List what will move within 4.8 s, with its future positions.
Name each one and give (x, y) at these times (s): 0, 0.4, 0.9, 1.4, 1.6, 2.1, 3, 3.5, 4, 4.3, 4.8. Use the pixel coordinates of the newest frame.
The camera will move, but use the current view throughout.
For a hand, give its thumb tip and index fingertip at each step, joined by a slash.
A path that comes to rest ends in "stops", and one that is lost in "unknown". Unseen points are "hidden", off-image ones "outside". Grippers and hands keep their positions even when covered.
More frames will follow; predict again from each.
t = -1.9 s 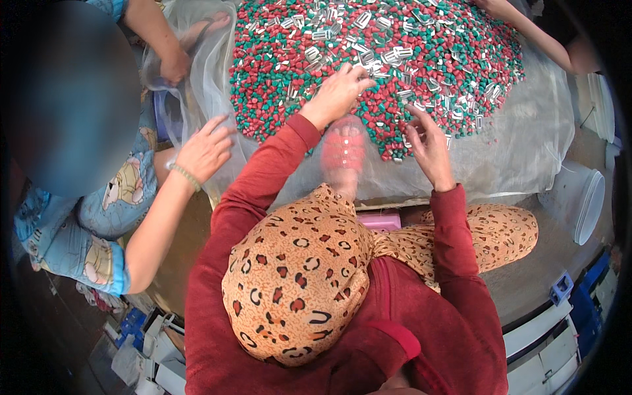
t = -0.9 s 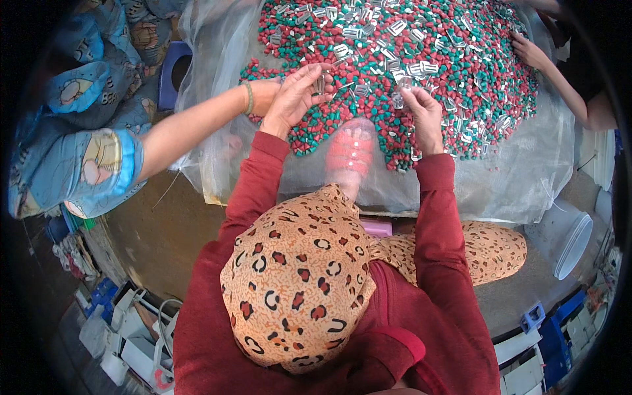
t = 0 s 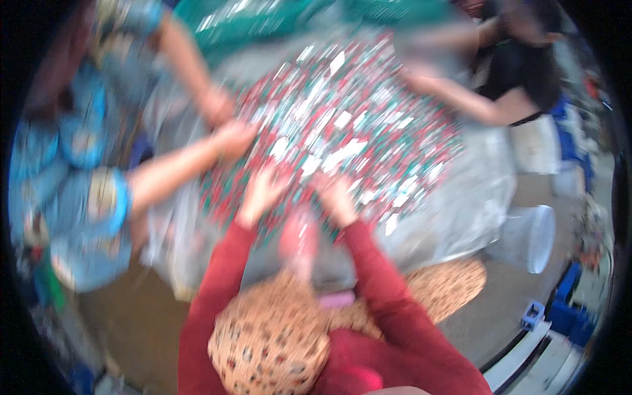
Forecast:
bunch of silver metal buckles: hidden hidden (253, 182) hidden hidden hidden hidden (254, 181) (277, 186) (302, 202) (301, 218)
bunch of silver metal buckles: hidden hidden hidden hidden (339, 188) (361, 199) (343, 181) (347, 182) (353, 183) (345, 178) hidden
left hand: (291, 179)/(289, 169) (283, 186)/(278, 181) (251, 162)/(259, 166) (287, 190)/(279, 184) (272, 173)/(266, 173) (288, 181)/(286, 179) (275, 187)/(269, 178) (271, 176)/(268, 178) (273, 164)/(285, 165) (293, 172)/(316, 180) (297, 200)/(310, 200)
right hand: (315, 186)/(317, 174) (313, 175)/(315, 176) (305, 179)/(310, 176) (320, 190)/(324, 191) (332, 187)/(338, 195) (366, 191)/(363, 191) (338, 183)/(345, 176) (332, 188)/(335, 183) (358, 170)/(352, 160) (342, 156)/(335, 156) (314, 210)/(303, 196)

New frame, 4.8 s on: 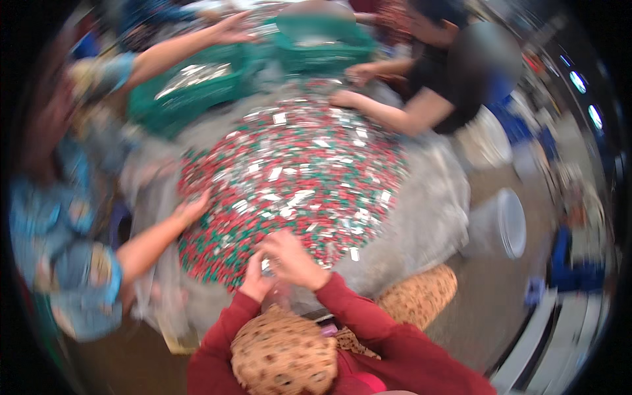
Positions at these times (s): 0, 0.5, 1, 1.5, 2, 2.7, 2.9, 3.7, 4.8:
bunch of silver metal buckles: (267, 267) (249, 131) hidden hidden hidden hidden hidden hidden hidden
bunch of silver metal buckles: hidden hidden hidden hidden hidden (354, 251) (351, 249) (356, 223) (337, 229)
bunch of silver metal buckles: hidden hidden hidden hidden (247, 229) (271, 222) (269, 224) hidden (274, 220)
left hand: (261, 252)/(272, 250) (222, 124)/(243, 119) (187, 111)/(193, 114) (218, 230)/(215, 225) (257, 236)/(248, 225) (277, 224)/(275, 221) (275, 229)/(271, 223) (315, 227)/(309, 222) (280, 212)/(283, 216)
right hand: (275, 256)/(262, 246) (336, 241)/(330, 238) (329, 245)/(324, 243) (310, 239)/(304, 233) (318, 255)/(312, 251) (356, 256)/(361, 245) (347, 250)/(353, 244) (346, 221)/(350, 221) (338, 224)/(335, 226)

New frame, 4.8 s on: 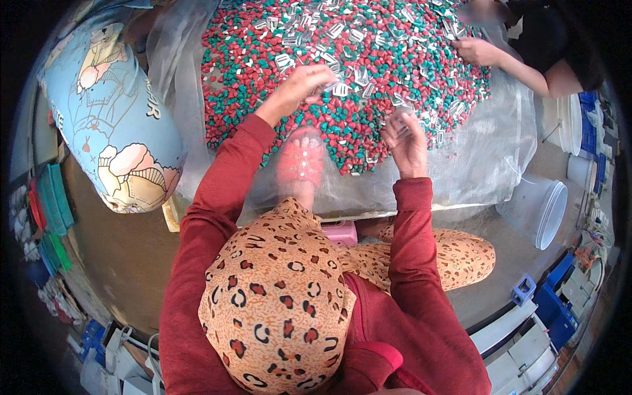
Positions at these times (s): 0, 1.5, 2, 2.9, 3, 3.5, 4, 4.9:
bunch of silver metal buckles: (401, 120) (372, 124) (384, 154) (391, 128) (408, 139) (389, 122) (372, 109) (393, 127)
bunch of silver metal buckles: (322, 85) (306, 97) hidden hidden hidden hidden (326, 82) (329, 59)
left hand: (333, 76)/(335, 83) (322, 86)/(330, 84) (356, 95)/(355, 88) (349, 98)/(355, 91) (349, 97)/(351, 91) (345, 86)/(343, 93) (342, 89)/(349, 80) (346, 48)/(353, 45)
right hand: (405, 114)/(399, 115) (371, 109)/(365, 106) (390, 151)/(387, 135) (394, 120)/(393, 120) (415, 134)/(412, 131) (376, 98)/(381, 95) (368, 110)/(376, 104) (399, 118)/(399, 112)

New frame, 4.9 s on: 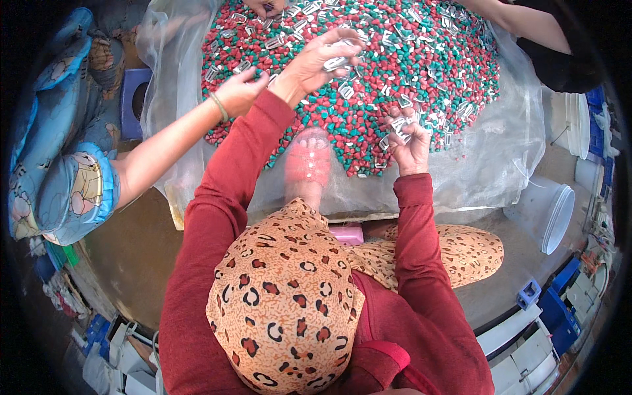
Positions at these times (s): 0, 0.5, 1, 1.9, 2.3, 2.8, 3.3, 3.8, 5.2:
bunch of silver metal buckles: (402, 128) (399, 144) (386, 155) (418, 153) (427, 147) (397, 149) (380, 160) (358, 148) (414, 135)
bunch of silver metal buckles: (338, 59) hidden hidden (310, 76) (286, 47) (290, 68) (293, 88) hidden hidden
left hand: (355, 48)/(362, 46) (318, 75)/(324, 66) (349, 94)/(353, 79) (328, 87)/(318, 82) (299, 62)/(295, 49) (317, 100)/(313, 88) (311, 85)/(305, 87) (276, 79)/(272, 65) (344, 143)/(345, 129)
right hand: (407, 120)/(408, 114) (403, 145)/(399, 111) (399, 127)/(388, 144) (427, 130)/(418, 129) (440, 127)/(429, 128) (402, 126)/(396, 124) (384, 135)/(377, 129) (376, 127)/(354, 117) (430, 120)/(418, 110)

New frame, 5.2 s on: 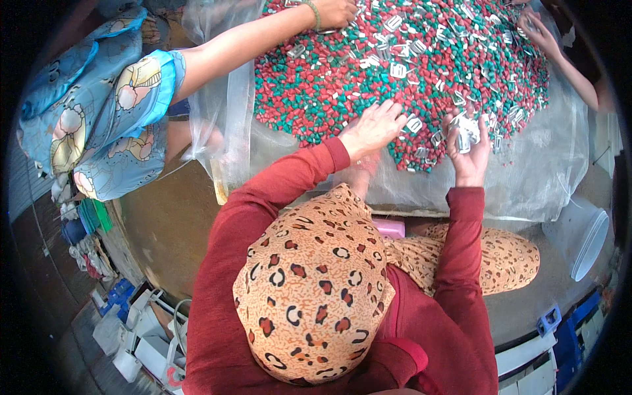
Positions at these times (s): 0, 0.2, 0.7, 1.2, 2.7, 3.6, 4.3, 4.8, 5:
bunch of silver metal buckles: (465, 133) (444, 141) (425, 131) (411, 131) (402, 137) (411, 131) (403, 54) hidden hidden
left hand: (398, 134)/(399, 121) (378, 99)/(371, 93) (341, 59)/(351, 49) (339, 77)/(350, 57) (391, 106)/(385, 95) (344, 69)/(345, 66) (363, 108)/(368, 96) (352, 115)/(357, 102) (350, 95)/(351, 84)
right hand: (481, 120)/(471, 109) (457, 122)/(446, 114) (441, 116)/(428, 108) (423, 105)/(399, 102) (424, 109)/(393, 113) (423, 109)/(409, 106) (408, 33)/(397, 30) outside (444, 31)/(441, 20)

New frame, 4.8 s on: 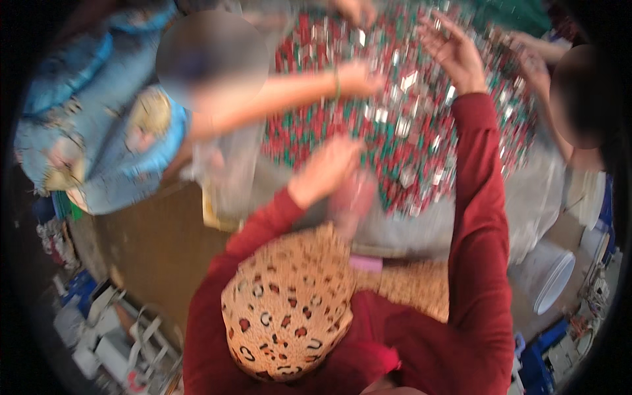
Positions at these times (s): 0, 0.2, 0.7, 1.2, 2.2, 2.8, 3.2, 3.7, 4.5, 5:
bunch of silver metal buckles: hidden hidden hidden hidden (405, 171) (406, 163) (407, 159) (408, 153) hidden hidden
left hand: (354, 159)/(361, 147) (355, 137)/(358, 127) (360, 130)/(365, 119) (379, 125)/(368, 123) (408, 184)/(406, 178) (417, 180)/(416, 175) (409, 174)/(420, 169) (413, 163)/(412, 153) (409, 120)/(414, 108) (382, 116)/(382, 113)
right hand: (446, 24)/(434, 13) (456, 93)/(454, 80) (431, 190)/(434, 174) (429, 161)/(430, 153) (439, 189)/(441, 184) (412, 182)/(419, 179) (417, 193)/(423, 185) (432, 192)/(440, 181) (430, 167)/(431, 152) (443, 115)/(437, 107)

